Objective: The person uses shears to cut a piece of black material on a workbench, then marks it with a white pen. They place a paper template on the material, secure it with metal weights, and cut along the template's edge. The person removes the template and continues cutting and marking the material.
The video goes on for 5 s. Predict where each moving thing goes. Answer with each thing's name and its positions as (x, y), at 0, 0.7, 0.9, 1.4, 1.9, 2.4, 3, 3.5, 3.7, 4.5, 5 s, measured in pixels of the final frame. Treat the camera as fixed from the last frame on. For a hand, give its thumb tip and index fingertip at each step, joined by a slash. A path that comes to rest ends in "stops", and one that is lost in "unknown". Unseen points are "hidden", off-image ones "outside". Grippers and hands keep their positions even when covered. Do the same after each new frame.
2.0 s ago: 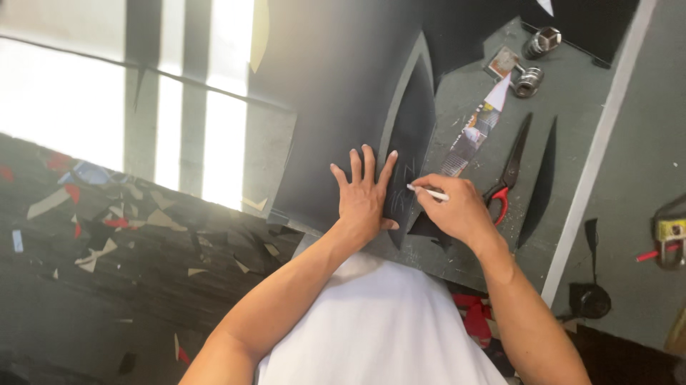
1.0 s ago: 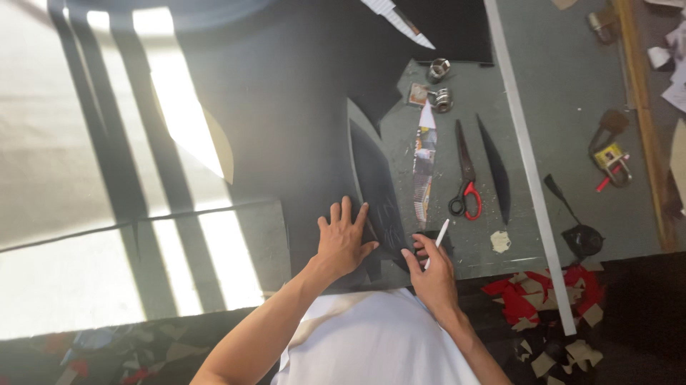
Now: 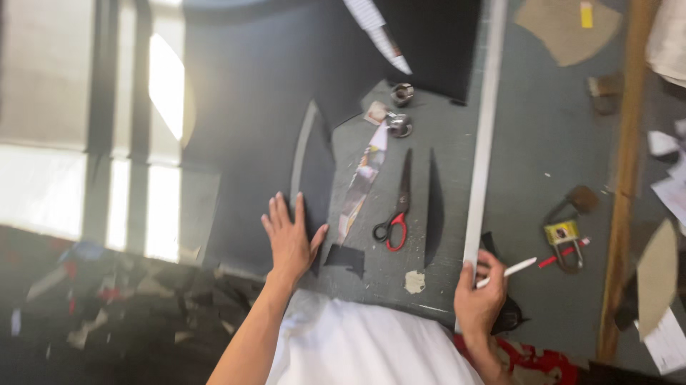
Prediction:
white pen: (507, 272) (493, 233) (478, 240) (391, 264) (384, 233) (409, 227) hidden hidden hidden hidden hidden
leaf-shaped black piece with beige back: (316, 182) (256, 201) (260, 201) (276, 194) (280, 198) (282, 178) stops
long pale grey strip: (483, 150) (469, 135) (469, 131) (496, 124) stops
colourful magazine-paper template: (363, 180) (363, 180) (363, 180) (363, 180) (363, 180) (360, 183) outside outside outside outside outside
left hand: (325, 228)/(295, 196) (244, 234)/(252, 230) (250, 235)/(262, 230) (261, 222)/(261, 201) (277, 256)/(287, 203) (280, 249)/(287, 196) (275, 218)/(263, 189) (314, 198)/(297, 179) (298, 201)/(280, 183) (307, 203)/(286, 185) (305, 206)/(286, 187)
right hand: (465, 267)/(478, 256) (462, 237)/(470, 221) (450, 244)/(457, 227) (367, 262)/(372, 245) (353, 235)/(371, 214) (386, 227)/(390, 217) outside outside outside outside outside

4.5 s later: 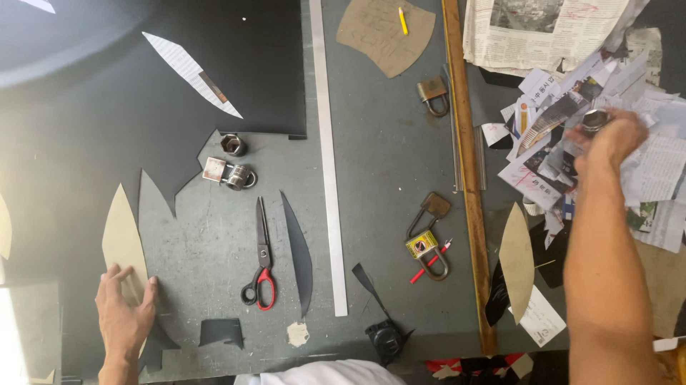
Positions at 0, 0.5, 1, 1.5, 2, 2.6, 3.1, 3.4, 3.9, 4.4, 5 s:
white pen: hidden hidden (659, 137) (604, 134) (546, 188) (214, 109) (147, 142) (147, 256) (195, 299) (180, 297) (170, 285)
leaf-shaped black piece with beige back: (124, 259) (124, 259) (124, 259) (124, 259) (124, 259) (72, 287) outside outside outside stops
colourful magazine-paper template: (557, 112) (559, 120) (583, 121) hidden hidden hidden hidden hidden hidden hidden hidden
white lined paper template with brown patch: (192, 74) (192, 74) (192, 74) (192, 74) (192, 74) (192, 74) (108, 129) (99, 234) (128, 277) (126, 275) (109, 317)
left hand: (157, 277)/(129, 264) (157, 279)/(130, 265) (157, 274)/(130, 261) (149, 281)/(120, 267) (133, 269)/(111, 256) (141, 302)/(121, 262) (98, 288)/(83, 246) (99, 262)/(79, 227) (155, 309)/(138, 256) (157, 307)/(137, 255) (126, 322)/(136, 310)
right hand: (613, 116)/(604, 111) (569, 114)/(569, 120) (611, 130)/(623, 139) (554, 139)/(571, 141) (521, 174)/(536, 162) (201, 135)/(204, 111) (137, 169)/(142, 148) (133, 284)/(136, 256) (171, 310)/(176, 293) (150, 329)/(162, 307) (139, 302)/(148, 284)

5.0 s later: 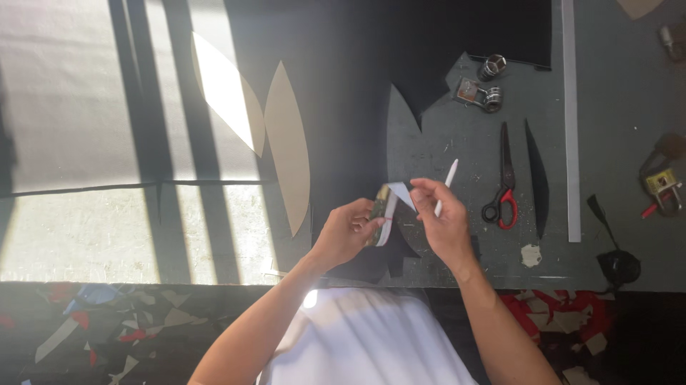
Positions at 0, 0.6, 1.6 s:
white pen: (446, 187) (423, 209) (424, 215)
white lined paper template with brown patch: (388, 209) (382, 194) (379, 182)
left hand: (380, 221)/(380, 212) (381, 201)/(379, 166) (376, 168)/(377, 133)
right hand: (411, 200)/(410, 186) (385, 221)/(398, 210) (379, 234)/(402, 221)

